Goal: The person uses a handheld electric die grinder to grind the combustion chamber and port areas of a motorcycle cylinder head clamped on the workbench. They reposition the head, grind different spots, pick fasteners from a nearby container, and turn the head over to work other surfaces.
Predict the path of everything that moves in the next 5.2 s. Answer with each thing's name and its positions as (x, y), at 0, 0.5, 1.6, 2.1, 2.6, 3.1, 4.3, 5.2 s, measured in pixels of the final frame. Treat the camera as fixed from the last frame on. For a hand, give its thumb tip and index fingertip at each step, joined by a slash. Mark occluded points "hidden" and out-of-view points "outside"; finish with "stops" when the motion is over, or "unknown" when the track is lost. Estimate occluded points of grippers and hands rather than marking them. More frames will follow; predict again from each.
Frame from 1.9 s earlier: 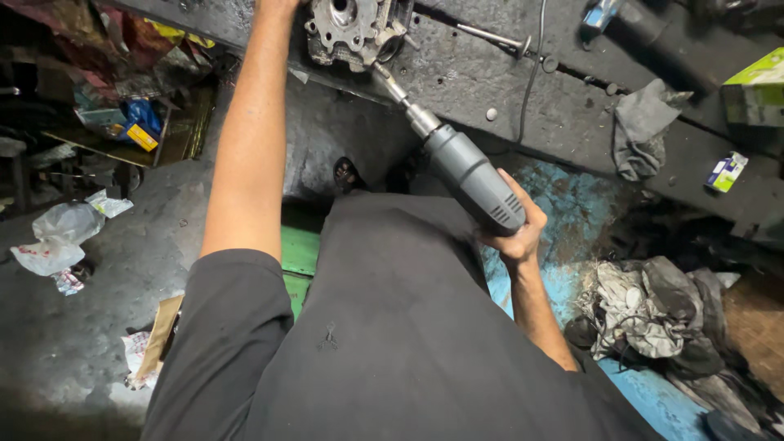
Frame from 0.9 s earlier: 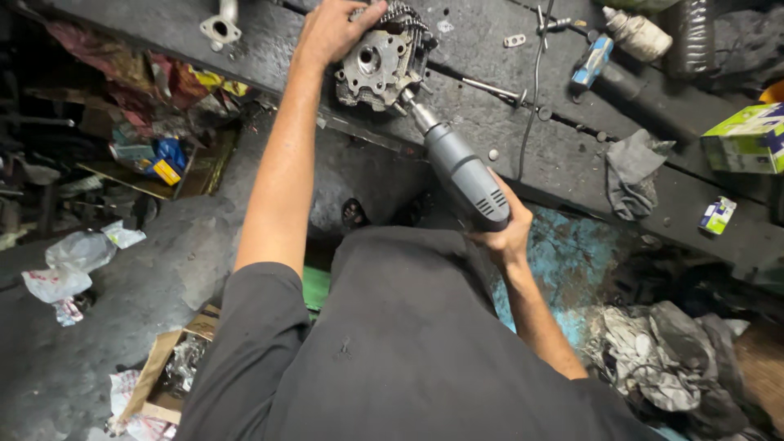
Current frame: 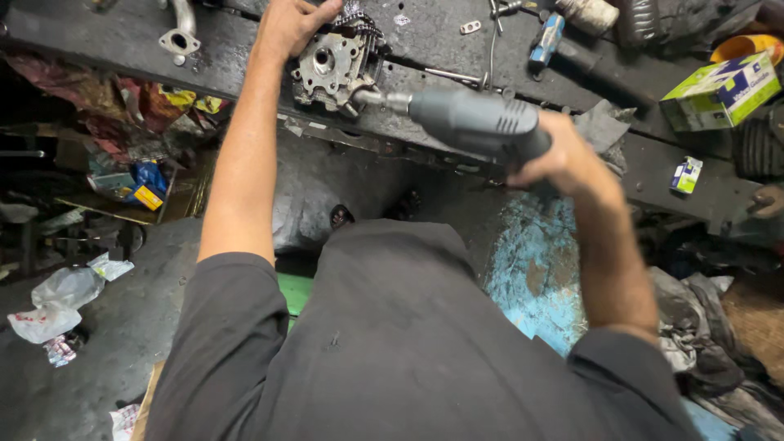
grey electric drill with grinding bit: (475, 123) (512, 176) (386, 94) (397, 99) (465, 97) (460, 94) (435, 76) (439, 78)
grimy cylinder head with dark intake pipe: (334, 67) hidden (370, 109) (370, 109) (370, 109) (406, 79) (380, 83) (362, 72)
right hand: (520, 180)/(497, 133) (511, 240)/(507, 203) (410, 147)/(401, 85) (413, 155)/(419, 103) (484, 154)/(475, 108) (481, 146)/(464, 97) (448, 141)/(454, 71) (387, 116)/(396, 66)

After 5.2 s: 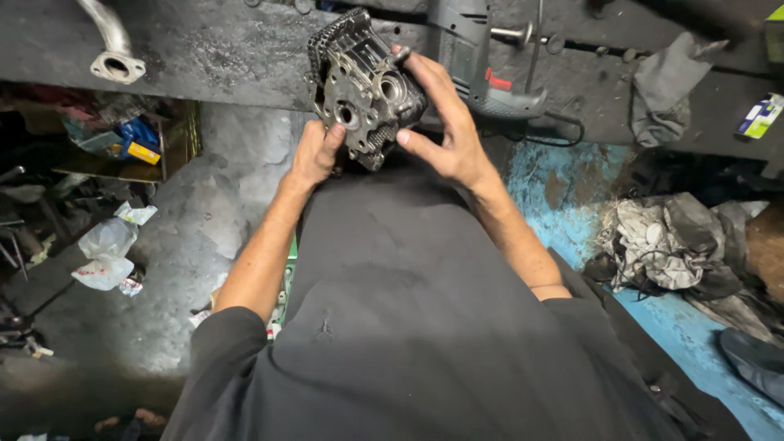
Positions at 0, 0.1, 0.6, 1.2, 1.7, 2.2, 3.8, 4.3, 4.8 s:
grimy cylinder head with dark intake pipe: (368, 98) (365, 96) (348, 78) (357, 91) (353, 75) (349, 81) (339, 86) (347, 83) (362, 63)
left hand: (341, 125)/(348, 119) (343, 132)/(348, 127) (338, 146)/(356, 131) (337, 163)/(347, 148) (335, 149)/(344, 136) (327, 103)/(356, 131) (353, 101)/outside (364, 117)/(330, 11) (391, 142)/(366, 37)
right hand: (402, 134)/(408, 59) (398, 144)/(405, 61) (389, 139)/(388, 51) (386, 145)/(392, 57) (388, 140)/(390, 42) (386, 98)/(377, 3) unknown

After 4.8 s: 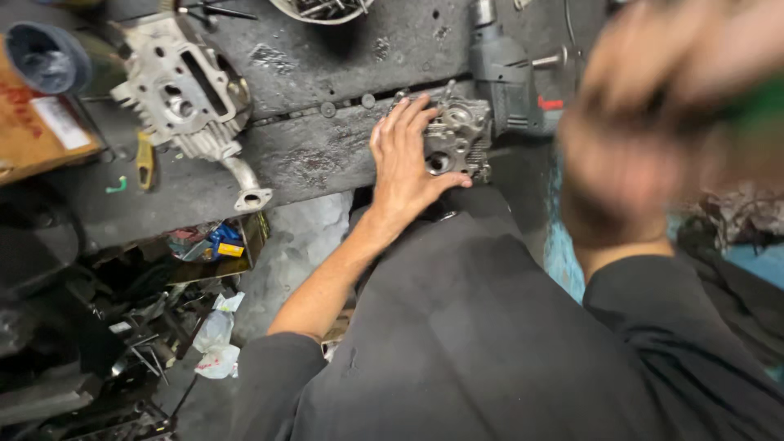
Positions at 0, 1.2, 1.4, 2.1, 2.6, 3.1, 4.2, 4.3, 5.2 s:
grimy cylinder head with dark intake pipe: (451, 138) (437, 151) (437, 151) (440, 153) (444, 151) (434, 146) (411, 138) (428, 136) (435, 115)
green-handled screwdriver: hidden (454, 153) (452, 162) (460, 169) (468, 142) (568, 127) (686, 121) (688, 122) (578, 113)
left hand: (469, 186)/(430, 111) (458, 198)/(413, 135) (459, 197)/(414, 134) (456, 199)/(415, 137) (455, 193)/(424, 132) (456, 186)/(408, 120) (391, 80)/(393, 74) (432, 84)/(425, 77) (424, 132)/(367, 127)

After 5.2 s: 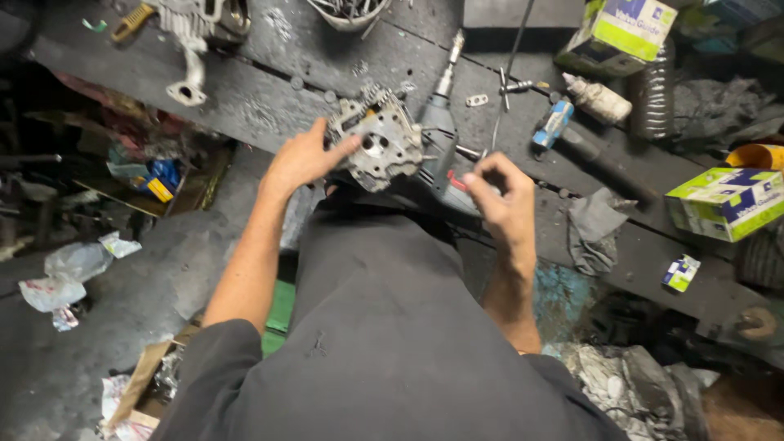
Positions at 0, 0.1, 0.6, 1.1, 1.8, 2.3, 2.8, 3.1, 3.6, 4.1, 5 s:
grimy cylinder head with dark intake pipe: (376, 142) (375, 146) (370, 159) (336, 168) (291, 150) (298, 154) (280, 145) (279, 145) (276, 142) (279, 144) (288, 141)
green-handled screwdriver: (466, 184) (458, 166) (406, 133) (384, 155) (412, 135) (436, 134) (432, 133) (435, 138) (441, 138) (434, 122) (429, 88)
metal timing chain: (377, 99) (377, 99) (377, 99) (377, 99) (313, 122) (341, 121) (358, 114) (361, 114) (357, 110) (355, 108) (350, 71)
left hand: (357, 141)/(322, 122) (356, 152)/(326, 130) (352, 185)/(336, 157) (300, 184)/(292, 160) (259, 139)/(267, 96) (328, 148)/(317, 100) (347, 126)/(344, 111) (350, 127)/(345, 109) (354, 123)/(341, 108) (347, 118)/(340, 100) (340, 88)/(326, 72)
right hand: (471, 176)/(476, 184) (437, 161)/(451, 146) (396, 138)/(406, 130) (361, 154)/(380, 147) (353, 126)/(346, 104) (376, 125)/(375, 112) (376, 129)/(369, 108) (375, 131)/(374, 109) (377, 121)/(377, 103) (384, 126)/(376, 108) (398, 67)/(402, 39)

